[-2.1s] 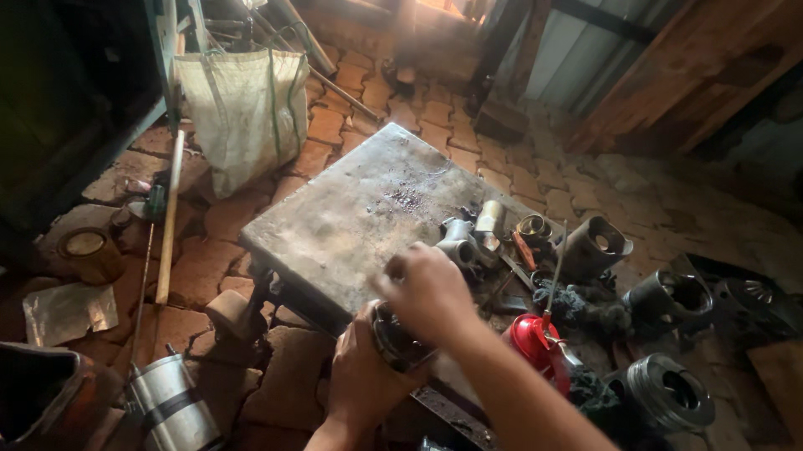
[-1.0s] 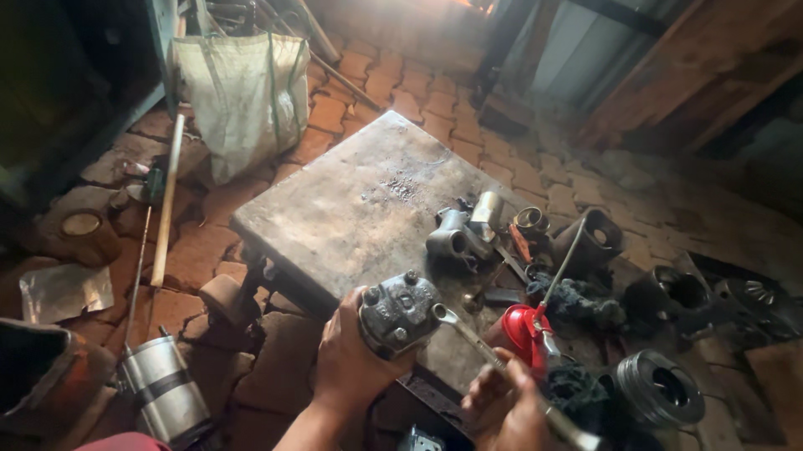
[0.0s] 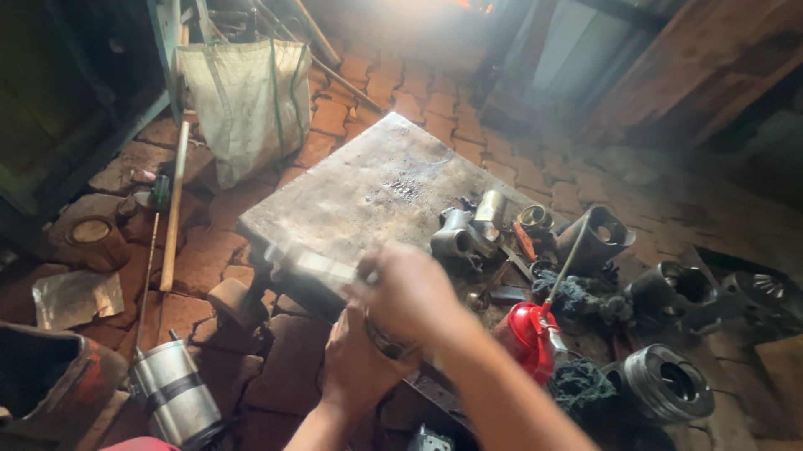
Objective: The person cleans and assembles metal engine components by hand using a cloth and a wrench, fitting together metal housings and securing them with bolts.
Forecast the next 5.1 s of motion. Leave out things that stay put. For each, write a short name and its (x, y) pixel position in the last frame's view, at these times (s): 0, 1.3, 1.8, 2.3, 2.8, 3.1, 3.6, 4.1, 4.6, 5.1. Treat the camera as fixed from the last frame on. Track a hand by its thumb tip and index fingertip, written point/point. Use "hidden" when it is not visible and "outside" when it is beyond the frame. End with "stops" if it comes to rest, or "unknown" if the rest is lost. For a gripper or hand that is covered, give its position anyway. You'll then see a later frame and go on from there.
double-ended ring wrench: (341, 274) (527, 324) (525, 330) (521, 370) (509, 392) (482, 407) (512, 384) (525, 364) (522, 379) (527, 368)
metal housing with four-bolt cover: (394, 328) (406, 316) stops
right hand: (351, 290)/(369, 281) (525, 317)/(519, 314) (522, 321)/(521, 318) (513, 355)/(514, 353) (524, 381)/(494, 379) (490, 397)/(463, 388) (523, 369)/(489, 364) (542, 352)/(512, 354) (533, 367)/(508, 361) (540, 359)/(513, 351)

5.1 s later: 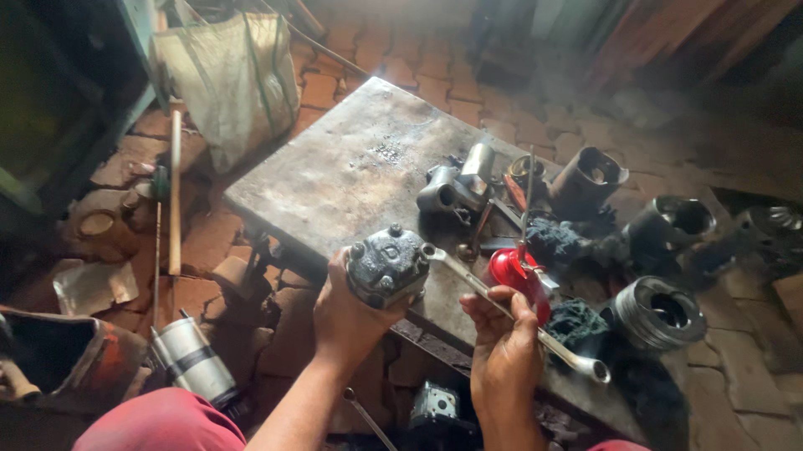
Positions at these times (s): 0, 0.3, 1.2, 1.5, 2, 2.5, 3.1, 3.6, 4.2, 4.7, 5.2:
double-ended ring wrench: (512, 311) (489, 314) (306, 302) (406, 226) (507, 294) (296, 337) (281, 333) (357, 357) (285, 337) (287, 329) (383, 343)
metal housing with four-bolt cover: (386, 266) (394, 263) (405, 260) (397, 267) (402, 265) (401, 262) (397, 265) (400, 269) (402, 261) (393, 262) (401, 271)
left hand: (412, 296)/(351, 248) (414, 297)/(353, 245) (416, 300)/(360, 251) (415, 297)/(358, 246) (416, 296)/(355, 243) (410, 296)/(361, 247) (396, 298)/(360, 245) (399, 291)/(355, 246) (412, 288)/(354, 243) (404, 290)/(346, 243) (406, 297)/(355, 246)
right hand: (525, 301)/(498, 295) (504, 300)/(478, 305) (299, 305)/(304, 293) (373, 181)/(378, 184) (540, 287)/(523, 281) (251, 335)/(260, 326) (214, 352)/(262, 338) (307, 421)/(331, 404) (235, 323)/(266, 342) (238, 324)/(269, 334) (335, 413)/(356, 383)

